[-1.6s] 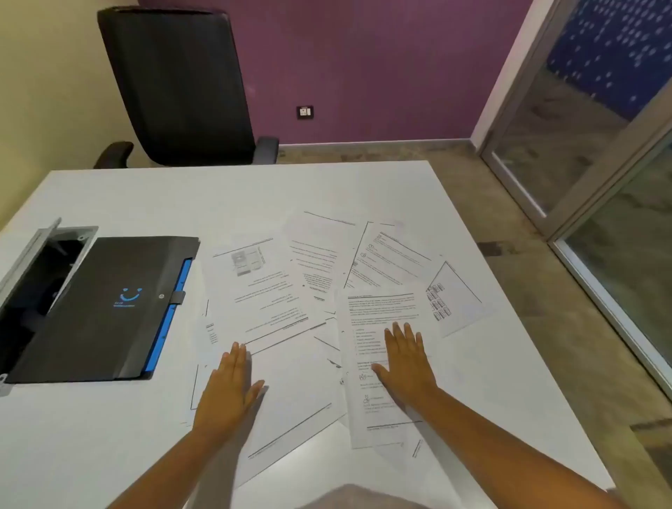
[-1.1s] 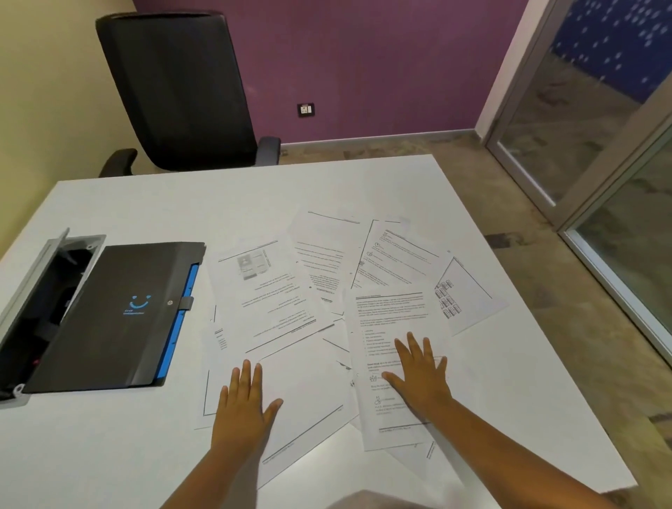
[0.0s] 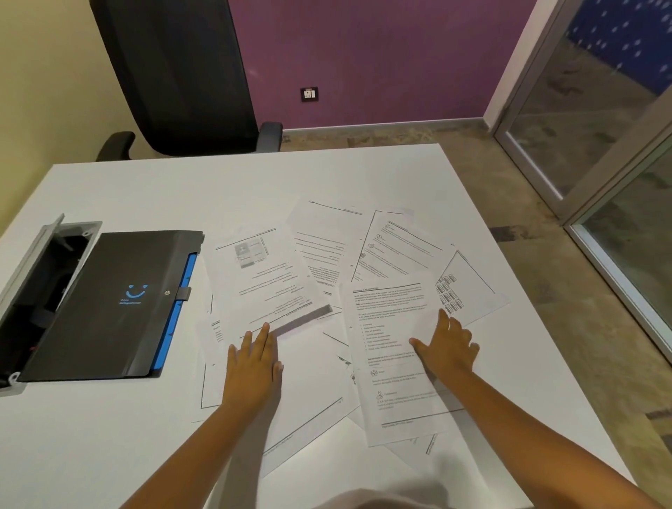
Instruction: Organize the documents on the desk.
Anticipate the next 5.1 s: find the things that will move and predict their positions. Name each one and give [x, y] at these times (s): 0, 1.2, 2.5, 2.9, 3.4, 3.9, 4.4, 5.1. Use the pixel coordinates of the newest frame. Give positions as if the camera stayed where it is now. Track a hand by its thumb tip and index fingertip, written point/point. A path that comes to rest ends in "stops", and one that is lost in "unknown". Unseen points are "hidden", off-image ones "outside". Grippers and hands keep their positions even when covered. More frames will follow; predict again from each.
printed sheet with gray diagram: [264, 281] [357, 291] [326, 296] [280, 334] [277, 323] [247, 334] [245, 343] [213, 346]
printed sheet with paragraphs and bullets: [397, 354] [416, 316] hidden hidden hidden hidden hidden hidden
mostly blank sheet with short paragraph: [292, 386] [292, 386] [292, 386] [292, 386] [290, 434] [330, 304] [371, 281] [295, 350]
left hand: [278, 358]/[268, 328] [303, 337]/[288, 319] [288, 345]/[288, 339] [261, 380]/[250, 377] [252, 374]/[245, 370] [222, 379]/[216, 377] [204, 384]/[198, 389] [266, 375]/[264, 370]
right hand: [411, 339]/[444, 312] [405, 313]/[404, 302] [379, 282]/[373, 289] [363, 364]/[362, 374] [332, 376]/[340, 385] [399, 333]/[394, 327] [412, 325]/[412, 318] [385, 343]/[383, 338]

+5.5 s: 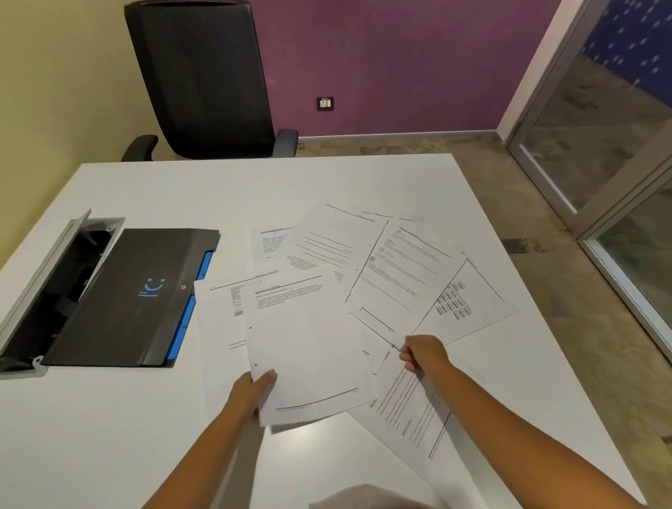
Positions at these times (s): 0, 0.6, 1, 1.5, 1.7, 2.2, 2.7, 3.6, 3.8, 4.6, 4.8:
printed sheet with gray diagram: [225, 338] [225, 338] [225, 338] [225, 338] [225, 338] [225, 338] [225, 338] hidden hidden [222, 209] [243, 213]
printed sheet with icon list: [403, 281] [438, 269] [387, 274] [315, 346] [321, 351] [325, 268] [337, 316] [256, 349] [257, 346] [252, 305] [269, 301]
left hand: [274, 372]/[271, 377] [272, 368]/[272, 370] [266, 356]/[267, 367] [285, 363]/[286, 364] [288, 366]/[291, 359] [287, 311]/[285, 296] [299, 325]/[294, 310] [222, 372]/[207, 379] [218, 364]/[200, 373] [219, 330]/[210, 316] [233, 307]/[221, 292]
right hand: [407, 340]/[404, 348] [454, 335]/[457, 322] [417, 352]/[415, 340] [383, 389]/[375, 382] [389, 360]/[385, 351] [388, 296]/[387, 279] [381, 315]/[380, 313] [328, 335]/[329, 320] [324, 336]/[325, 322] [312, 326]/[307, 314] [311, 309]/[314, 292]

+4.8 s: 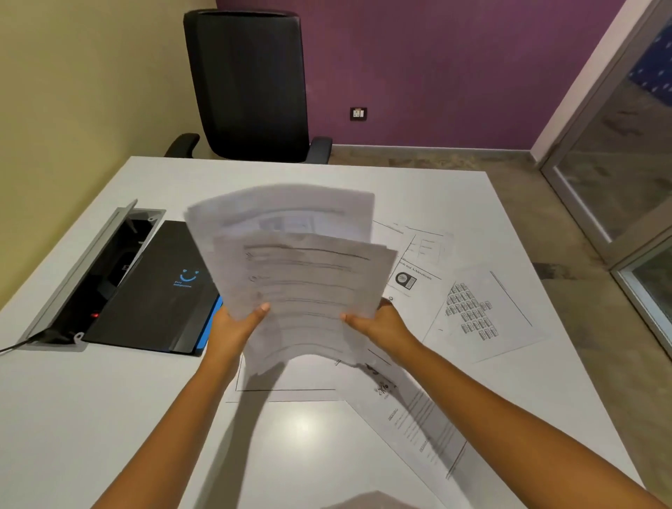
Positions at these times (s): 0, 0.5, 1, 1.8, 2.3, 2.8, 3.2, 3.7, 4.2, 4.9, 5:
printed sheet with icon list: [304, 302] [310, 312] [274, 372] [240, 344] stops
printed sheet with two award pictures: [404, 289] [404, 289] [404, 289] [397, 307] [409, 301] [461, 273] [341, 312] [303, 321] [300, 316] [315, 329] [329, 332]
printed sheet with spaced text lines: [361, 256] [361, 256] [361, 256] [361, 256] [361, 256] [361, 256] [361, 256] [361, 256] [350, 233] [389, 244] [384, 254]
left hand: [267, 304]/[256, 289] [279, 331]/[270, 317] [245, 368]/[237, 373] [227, 360]/[211, 356] [268, 351]/[267, 349] [290, 333]/[295, 335] [292, 325]/[288, 325] [260, 360]/[255, 358] [257, 363]/[253, 356] [269, 364]/[267, 357] [284, 367]/[286, 361]
right hand: [340, 314]/[343, 298] [349, 333]/[353, 318] [388, 379]/[399, 334] [398, 350]/[400, 356] [438, 344]/[437, 342] [490, 328]/[485, 323] [387, 340]/[384, 340] [379, 311]/[373, 318] [357, 309]/[357, 309] [419, 279]/[423, 275] [413, 279]/[421, 275]

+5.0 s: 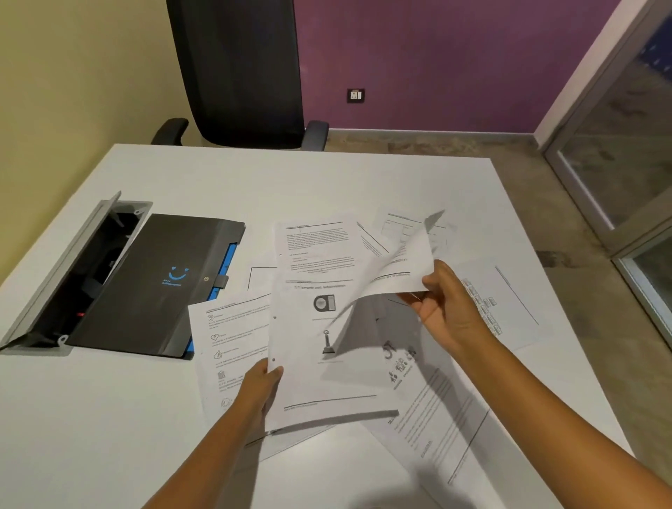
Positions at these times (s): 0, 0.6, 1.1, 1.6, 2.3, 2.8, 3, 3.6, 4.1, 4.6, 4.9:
printed sheet with two award pictures: [326, 341] [348, 415] hidden hidden hidden hidden hidden hidden hidden hidden hidden
printed sheet with spaced text lines: [388, 273] [348, 327] [357, 345] [370, 321] [301, 346] [272, 373] [269, 371] [277, 301] [294, 329] [256, 368] [249, 370]
left hand: [280, 370]/[282, 363] [302, 372]/[310, 379] [313, 363]/[316, 356] [332, 326]/[318, 310] [261, 373]/[255, 368] [216, 374]/[194, 383] [230, 374]/[228, 379] [241, 331]/[232, 305] [263, 356]/[255, 340] [236, 393]/[228, 385] [217, 396]/[211, 388]
right hand: [416, 280]/[425, 277] [419, 367]/[431, 378] [425, 390]/[434, 389] [411, 327]/[419, 306] [348, 355]/[349, 336] [320, 376]/[316, 359] [317, 379]/[314, 362] [319, 326]/[327, 313] [326, 340]/[332, 327] [380, 371]/[370, 344] [438, 363]/[447, 341]

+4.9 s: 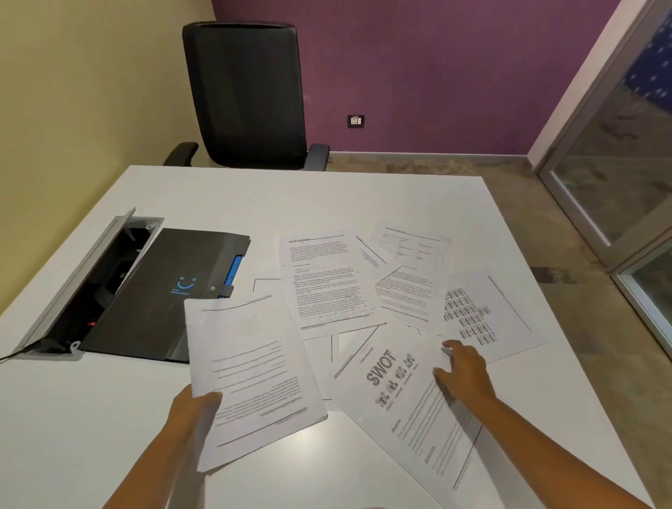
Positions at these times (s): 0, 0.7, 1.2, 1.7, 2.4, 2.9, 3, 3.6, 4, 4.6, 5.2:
printed sheet with spaced text lines: [252, 375] [224, 351] stops
SWOT printed sheet: [415, 401] [416, 394] [437, 322] [331, 328] [294, 331] [294, 333] [295, 335] [299, 340] [299, 339] [281, 345] [303, 212]
printed sheet with dense paragraphs: [328, 281] [328, 281] [328, 281] [328, 281] [328, 271] [352, 281] [360, 287] [364, 297] [366, 295] [352, 321] [337, 316]
left hand: [220, 398]/[215, 392] [220, 364]/[194, 349] [247, 335]/[227, 330] [302, 347]/[302, 345] [267, 369]/[267, 364] [268, 365]/[267, 357] [268, 364]/[267, 357] [270, 366]/[270, 359] [268, 366]/[272, 359] [277, 348]/[287, 354] [300, 325]/[303, 317]
right hand: [434, 369]/[443, 347] [449, 357]/[454, 355] [502, 320]/[501, 317] [382, 324]/[377, 330] [381, 317]/[381, 316] [414, 309]/[414, 310] [426, 309]/[429, 308] [425, 330]/[431, 327] [416, 334]/[406, 318] [403, 369]/[397, 353] [383, 326]/[394, 289]

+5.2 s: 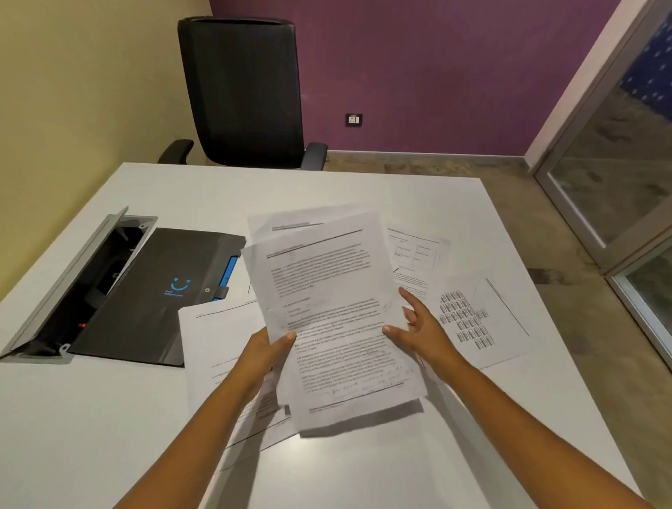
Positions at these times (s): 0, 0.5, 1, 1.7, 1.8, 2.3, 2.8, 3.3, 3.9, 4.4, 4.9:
printed sheet with dense paragraphs: [334, 320] [365, 305] [328, 344] [256, 372] [258, 369] [284, 345] [299, 321] [283, 326] [278, 369] [245, 374] [251, 368]
bordered chapter title sheet: [263, 285] [263, 285] [263, 285] [263, 285] [263, 285] [263, 285] [263, 285] [291, 301] [324, 319] [336, 318] [363, 289]
left hand: [297, 329]/[300, 321] [321, 329]/[317, 308] [285, 342]/[279, 335] [207, 402]/[183, 401] [210, 391]/[184, 391] [245, 358]/[243, 348] [277, 355]/[266, 331] [250, 362]/[245, 355] [246, 398]/[241, 394] [218, 404]/[213, 398] [203, 362]/[194, 379]
right hand: [381, 331]/[392, 293] [386, 325]/[397, 310] [392, 317]/[381, 320] [305, 382]/[314, 349] [311, 386]/[316, 356] [326, 348]/[333, 328] [331, 343]/[335, 328] [343, 346]/[344, 354] [341, 374]/[340, 384] [393, 344]/[388, 342] [408, 325]/[400, 324]

